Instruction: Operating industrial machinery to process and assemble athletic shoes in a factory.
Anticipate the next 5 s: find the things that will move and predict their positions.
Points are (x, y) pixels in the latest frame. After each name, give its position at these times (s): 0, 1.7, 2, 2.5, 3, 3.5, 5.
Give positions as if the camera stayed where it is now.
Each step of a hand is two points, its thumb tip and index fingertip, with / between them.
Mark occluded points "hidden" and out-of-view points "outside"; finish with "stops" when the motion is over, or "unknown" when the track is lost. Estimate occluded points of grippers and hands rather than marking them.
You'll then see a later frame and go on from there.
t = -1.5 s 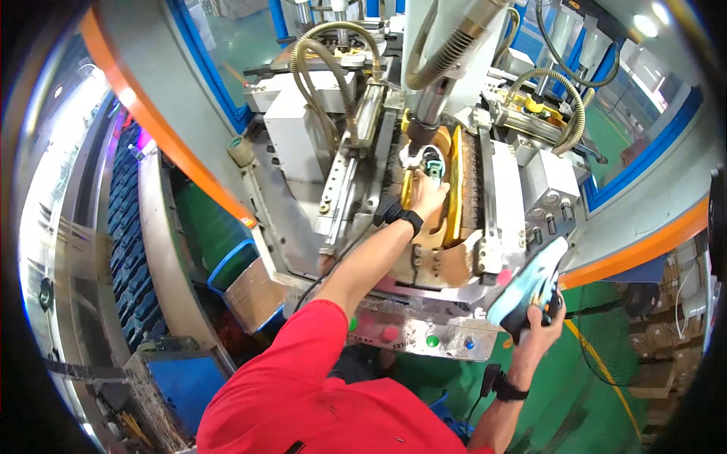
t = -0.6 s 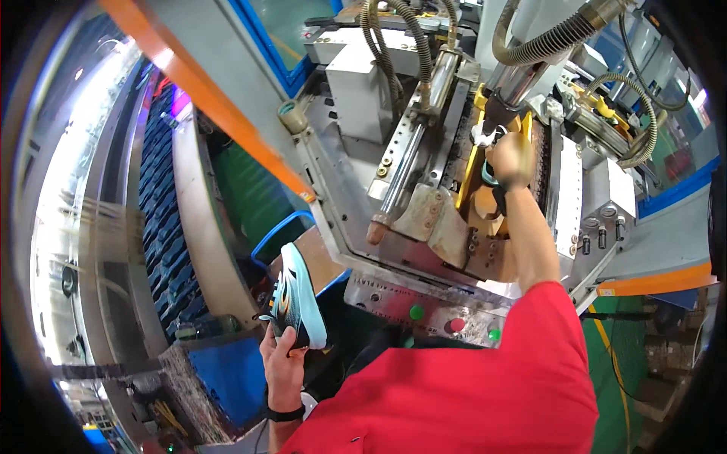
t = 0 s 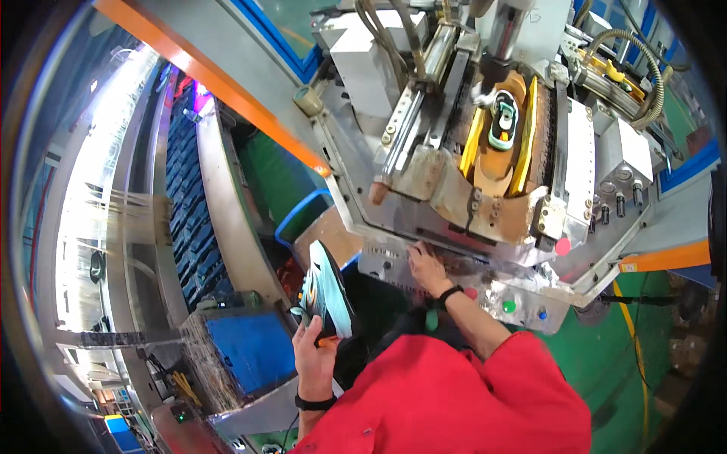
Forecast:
black and turquoise sneaker: (324, 293) (322, 417) (293, 431) (266, 440) stops
black and turquoise sneaker: hidden (146, 428) (146, 428) (146, 428) (137, 418) (148, 416) (544, 136)
left hand: (314, 321)/(317, 309) (329, 412)/(332, 410) (297, 428)/(301, 427) (274, 431)/(273, 438) (291, 414)/(292, 411) (196, 428)/(178, 385) (472, 223)/(474, 211)

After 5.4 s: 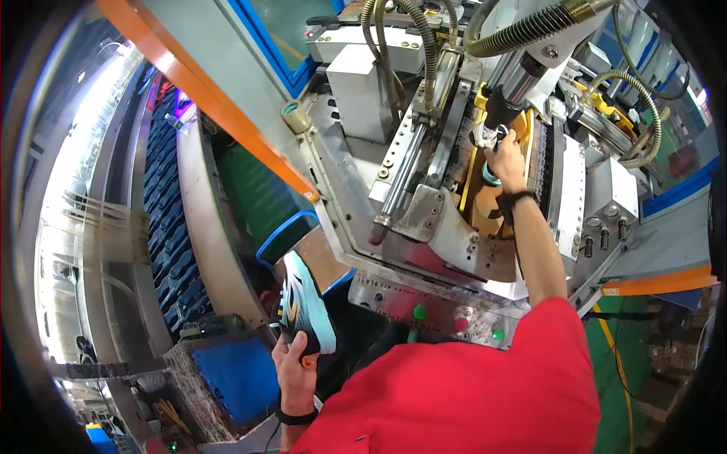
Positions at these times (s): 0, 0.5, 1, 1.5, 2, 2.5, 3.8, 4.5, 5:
black and turquoise sneaker: (304, 306) (330, 334) (333, 329) (325, 376) (322, 424) outside hidden hidden hidden
black and turquoise sneaker: hidden hidden hidden hidden hidden hidden (265, 452) (588, 288) (595, 215)
black and turquoise sneaker: hidden hidden hidden hidden hidden hidden outside (528, 175) (528, 199)
left hand: (301, 336)/(301, 320) (322, 354)/(323, 343) (327, 350)/(330, 339) (333, 388)/(329, 374) (330, 423)/(330, 418) (308, 450)/(311, 451) outside/(264, 427) (525, 192)/(496, 168) (515, 202)/(512, 201)
right hand: (491, 148)/(505, 140) (399, 294)/(397, 280) (562, 15)/(584, 8) (578, 52)/(598, 32) unknown

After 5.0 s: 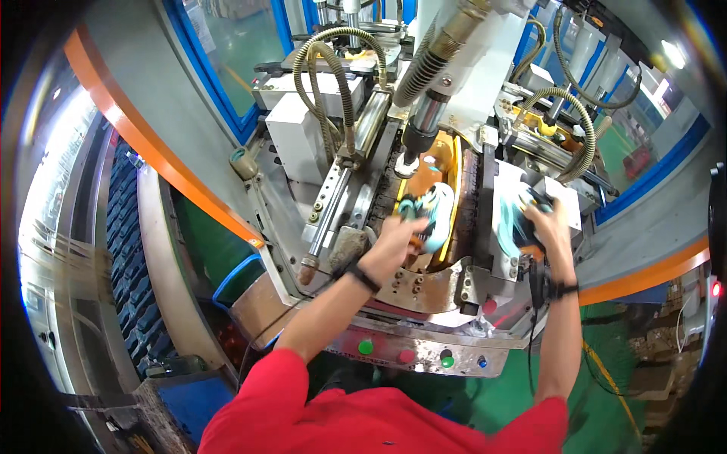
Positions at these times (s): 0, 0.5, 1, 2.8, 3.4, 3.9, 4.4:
black and turquoise sneaker: (519, 221) (427, 189) (424, 185) hidden hidden hidden hidden
black and turquoise sneaker: (431, 218) (244, 337) (282, 369) outside outside outside hidden
left hand: (428, 222)/(427, 222) (257, 369)/(255, 351) (276, 383)/(279, 377) outside outside outside outside
right hand: (528, 213)/(541, 206) (427, 177)/(441, 166) (346, 329)/(344, 319) unknown

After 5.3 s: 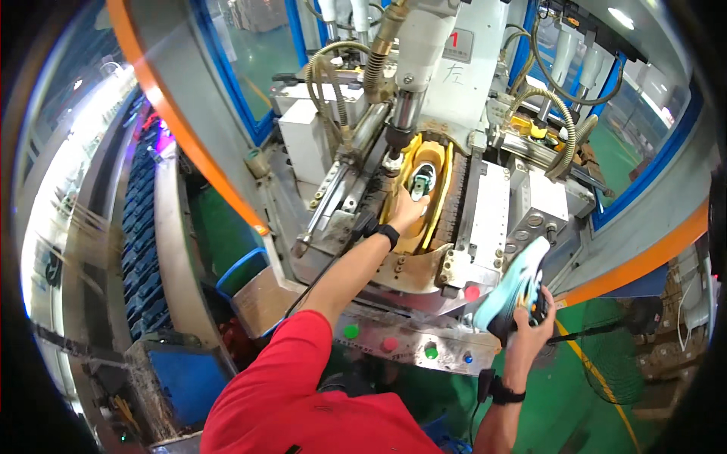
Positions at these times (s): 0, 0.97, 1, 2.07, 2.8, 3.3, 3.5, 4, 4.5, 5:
black and turquoise sneaker: (517, 293) (423, 189) (424, 189) (409, 178) hidden hidden hidden hidden hidden hidden
black and turquoise sneaker: (421, 183) (248, 298) (244, 301) (272, 326) (263, 379) outside outside outside outside hidden
left hand: (429, 199)/(403, 184) (238, 318)/(241, 305) (237, 321)/(240, 309) (263, 342)/(267, 336) (266, 394)/(266, 386) outside outside outside outside (146, 435)/(159, 400)
right hand: (520, 309)/(539, 287) (426, 179)/(436, 172) (425, 181)/(438, 171) (443, 62)/(492, 43) unknown

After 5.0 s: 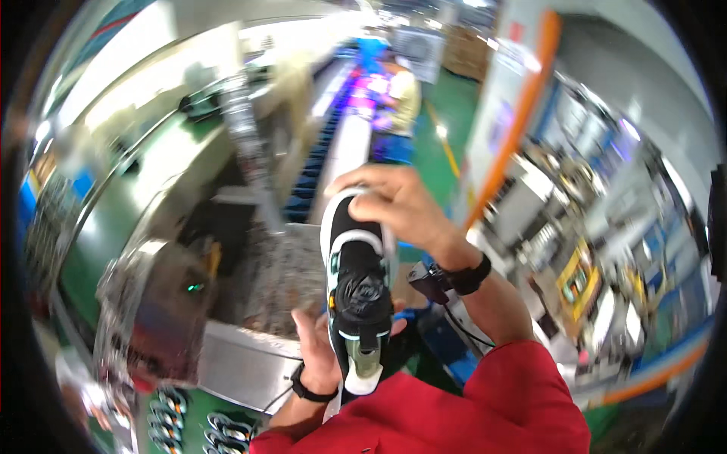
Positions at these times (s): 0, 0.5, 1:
black and turquoise sneaker: hidden (601, 281) (578, 277)
black and turquoise sneaker: (359, 284) (565, 311) (602, 365)
left hand: (298, 312)/(370, 286) (560, 310)/(553, 294) (571, 292)/(563, 276)
right hand: (351, 205)/(334, 191) (571, 322)/(578, 312) (613, 362)/(623, 358)

